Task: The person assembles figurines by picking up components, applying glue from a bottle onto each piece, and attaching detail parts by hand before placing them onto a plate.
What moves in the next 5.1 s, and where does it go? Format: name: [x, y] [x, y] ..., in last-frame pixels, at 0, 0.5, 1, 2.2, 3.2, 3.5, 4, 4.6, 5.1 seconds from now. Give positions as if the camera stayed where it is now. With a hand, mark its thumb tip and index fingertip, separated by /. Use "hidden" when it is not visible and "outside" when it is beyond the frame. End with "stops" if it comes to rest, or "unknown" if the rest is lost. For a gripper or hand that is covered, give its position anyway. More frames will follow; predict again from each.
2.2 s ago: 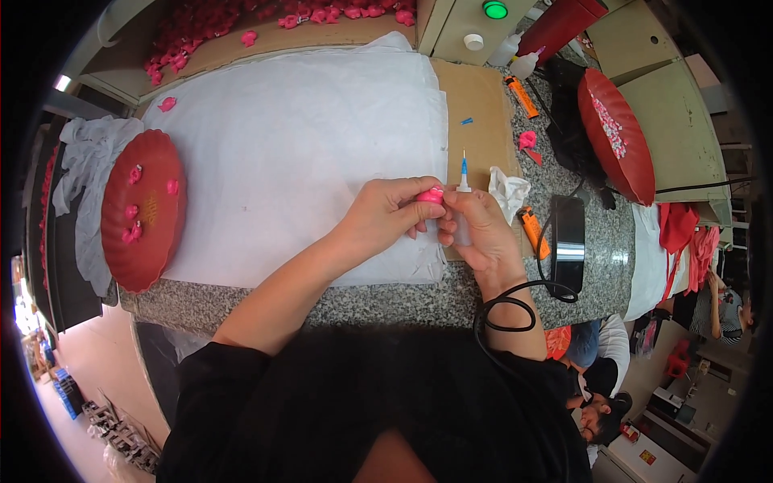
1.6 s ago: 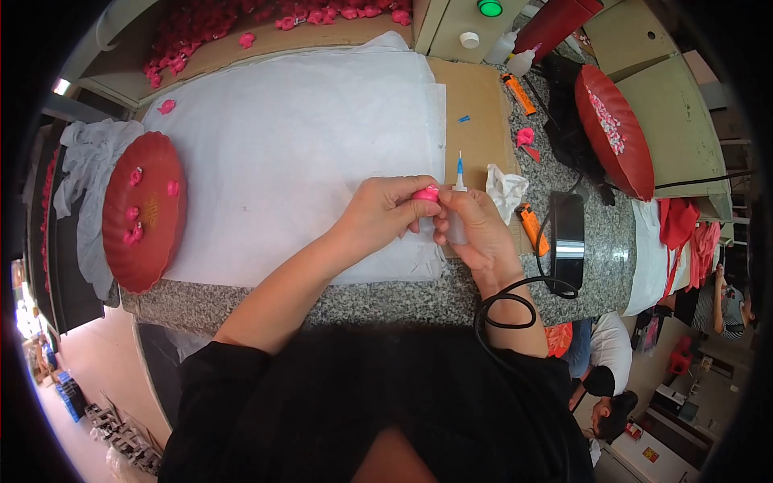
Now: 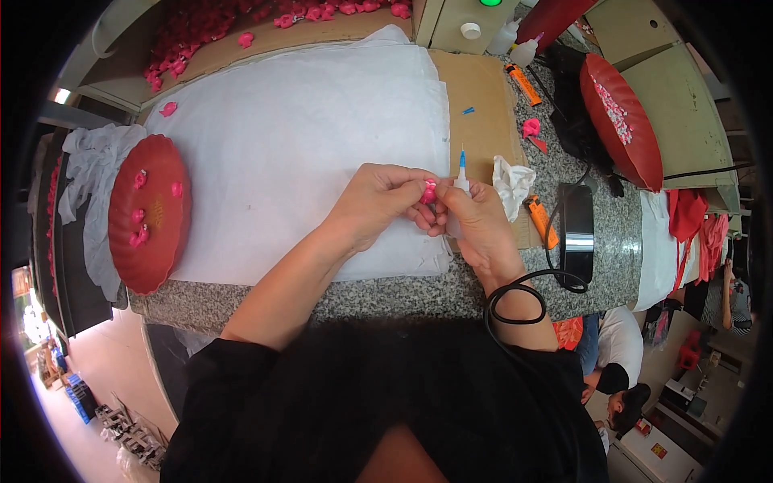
small pink figurine: [429, 191] [429, 191] [428, 191] [429, 192] [430, 181] [432, 178] [431, 180] [399, 143] hidden
right hand: [441, 187]/[435, 194] [440, 187]/[436, 195] [440, 186]/[434, 193] [440, 188]/[436, 192] [452, 178]/[444, 187] [455, 177]/[445, 184] [453, 180]/[442, 185] [461, 175]/[444, 177] [450, 189]/[435, 181]

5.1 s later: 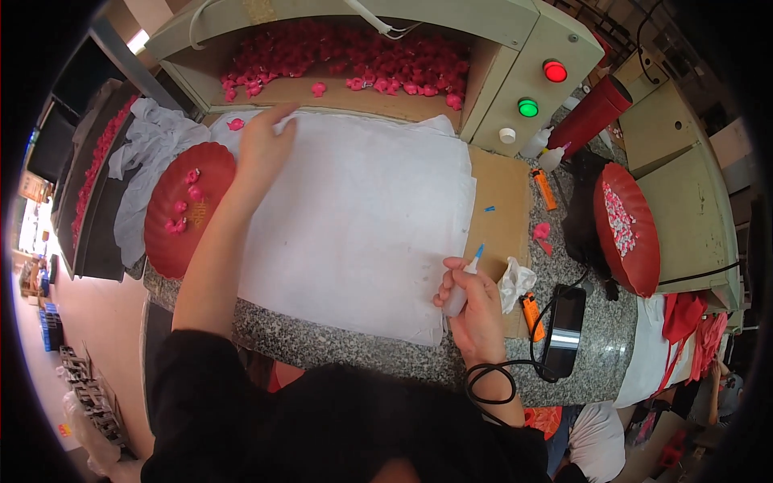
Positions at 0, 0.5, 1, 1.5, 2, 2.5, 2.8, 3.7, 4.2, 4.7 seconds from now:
glue bottle with blue needle tip: [461, 290] [471, 295] [480, 292] [474, 279] [475, 278] [470, 283] [469, 276] [442, 258] [449, 262] [474, 274]
small pink figurine: hidden hidden [455, 115] [450, 262] [448, 258] [444, 266] [442, 259] [430, 248] [431, 244] [443, 251]
left hand: [293, 121]/[295, 101] [466, 67]/[461, 61] [446, 121]/[449, 117] [436, 259]/[454, 247] [437, 238]/[450, 259] [437, 246]/[449, 267] [438, 244]/[443, 264] [424, 244]/[426, 251] [422, 245]/[428, 246] [437, 261]/[447, 248]
right hand: [459, 275]/[448, 265] [467, 283]/[457, 274] [478, 270]/[466, 268] [459, 266]/[452, 257] [445, 272]/[457, 255] [437, 279]/[451, 263] [434, 273]/[447, 259] [421, 259]/[434, 245] [424, 262]/[437, 245] [448, 268]/[444, 264]

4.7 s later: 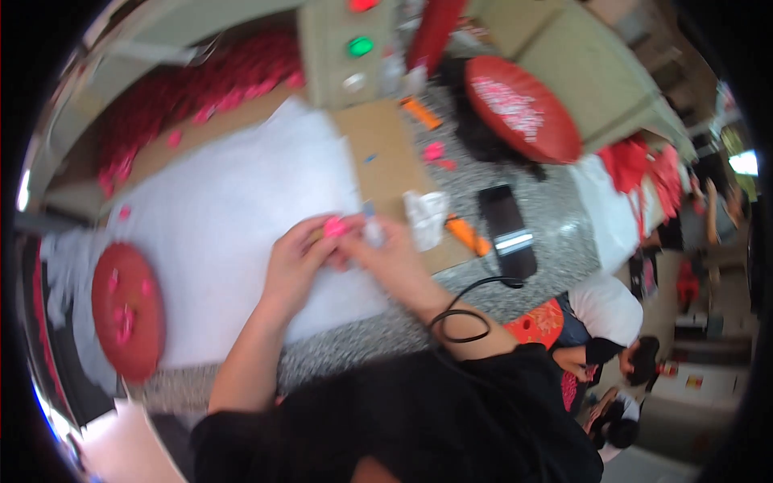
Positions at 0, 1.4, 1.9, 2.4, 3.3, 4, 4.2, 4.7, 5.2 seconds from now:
glue bottle with blue needle tip: [373, 231] [370, 241] [371, 243] [370, 247] [375, 250] [379, 233] [371, 241] [374, 240] [368, 248]
small pink figurine: [335, 227] [336, 245] [339, 246] [339, 245] hidden hidden hidden hidden hidden
small pink figurine: hidden hidden hidden hidden hidden [284, 143] [319, 227] [342, 234] [337, 248]
left hand: [335, 238]/[339, 221] [322, 229]/[339, 243] [326, 238]/[339, 245] [328, 241]/[340, 239] [254, 81]/[246, 76] [286, 160]/[280, 143] [318, 258]/[320, 242] [331, 272]/[339, 256] [314, 233]/[332, 237]
right hand: [345, 240]/[342, 237] [343, 249]/[345, 239] [342, 252]/[344, 238] [342, 258]/[344, 240] [350, 259]/[350, 250] [356, 235]/[352, 233] [348, 232]/[342, 225] [343, 245]/[342, 231] [338, 261]/[339, 236]

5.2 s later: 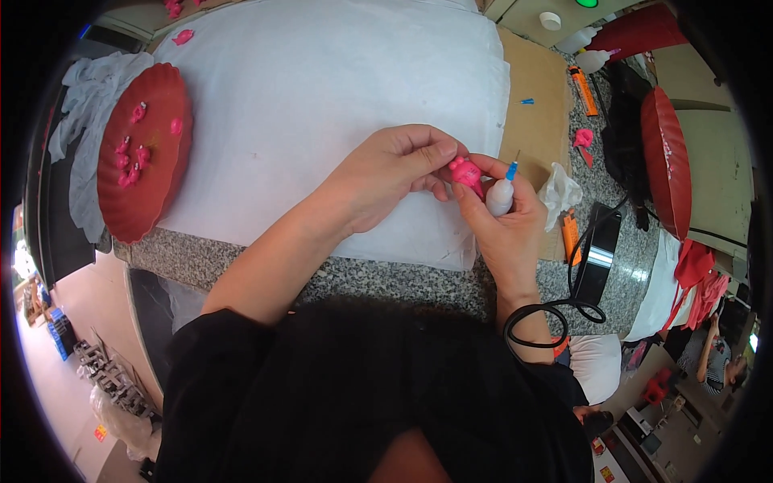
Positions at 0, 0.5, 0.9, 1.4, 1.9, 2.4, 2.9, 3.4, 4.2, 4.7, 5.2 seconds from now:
glue bottle with blue needle tip: [500, 196] [502, 196] [502, 197] [494, 196] [492, 196] [494, 195] [495, 196] [503, 192] [495, 205] [486, 194] [484, 175]
small pink figurine: [466, 174] [468, 173] [469, 172] [458, 175] [455, 175] [461, 173] [459, 178] [315, 69] hidden hidden hidden
left hand: [452, 143]/[466, 159] [452, 151]/[464, 160] [456, 158]/[466, 167] [460, 158]/[460, 179] [456, 156]/[455, 177] [460, 169]/[457, 177] [463, 196]/[459, 180] [326, 79]/[313, 70] outside outside [435, 136]/[431, 130]
right hand: [459, 189]/[473, 162] [464, 191]/[477, 163] [467, 193]/[479, 164] [453, 192]/[465, 168] [454, 192]/[463, 164] [457, 192]/[466, 165] [457, 196]/[470, 172] [471, 189]/[477, 169] [462, 200]/[466, 188] [456, 190]/[459, 177] [455, 171]/[460, 150]

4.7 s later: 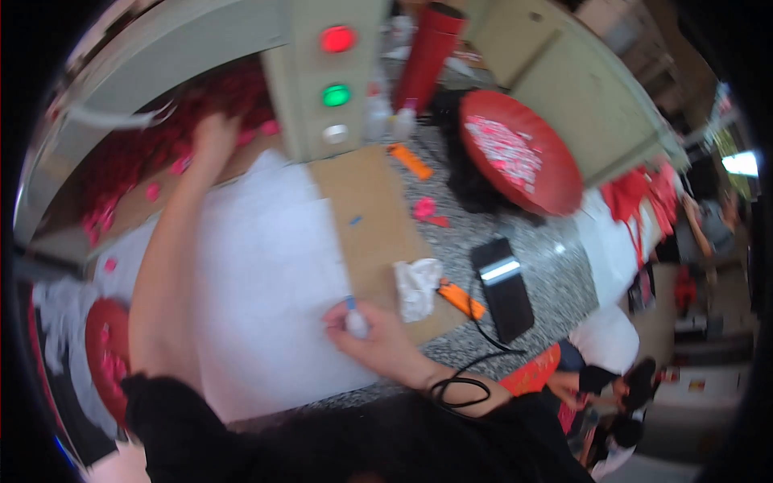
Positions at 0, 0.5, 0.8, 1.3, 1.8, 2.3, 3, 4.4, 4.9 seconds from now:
glue bottle with blue needle tip: [356, 321] [341, 313] [373, 310] [364, 315] [364, 322] [361, 329] [353, 335] [364, 306] [386, 289]
small pink figurine: hidden [289, 296] [332, 305] [326, 314] [331, 321] [328, 329] [322, 334] [310, 334] [311, 335]
left hand: [242, 110]/[234, 98] [293, 304]/[292, 297] [324, 312]/[328, 304] [307, 311]/[326, 312] [309, 316]/[331, 321] [317, 327]/[332, 337] [311, 318]/[331, 335] [307, 315]/[319, 334] [309, 317]/[319, 334]
right hand: [331, 332]/[329, 321] [313, 327]/[315, 305] [343, 321]/[340, 299] [336, 326]/[333, 306] [337, 335]/[335, 314] [334, 342]/[332, 321] [327, 348]/[328, 327] [370, 289]/[351, 278] [387, 291]/[381, 276]

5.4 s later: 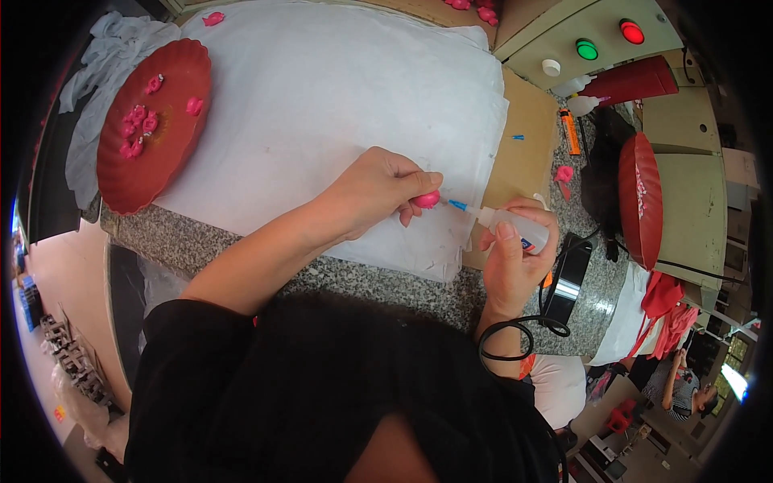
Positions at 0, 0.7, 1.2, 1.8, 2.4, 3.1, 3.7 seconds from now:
glue bottle with blue needle tip: [511, 227] [479, 248] [508, 216] [492, 237] [502, 201] [497, 218] [474, 221]
left hand: [442, 179]/[435, 201] [443, 183]/[434, 203] [442, 179]/[434, 201] [442, 184]/[433, 207] [444, 183]/[438, 197] [448, 206]/[450, 195] [447, 217]/[459, 203]
right hand: [500, 226]/[521, 214] [454, 242]/[488, 230] [509, 205]/[512, 206] [470, 230]/[499, 223] [515, 201]/[506, 182] [494, 203]/[475, 192] [464, 203]/[451, 203]

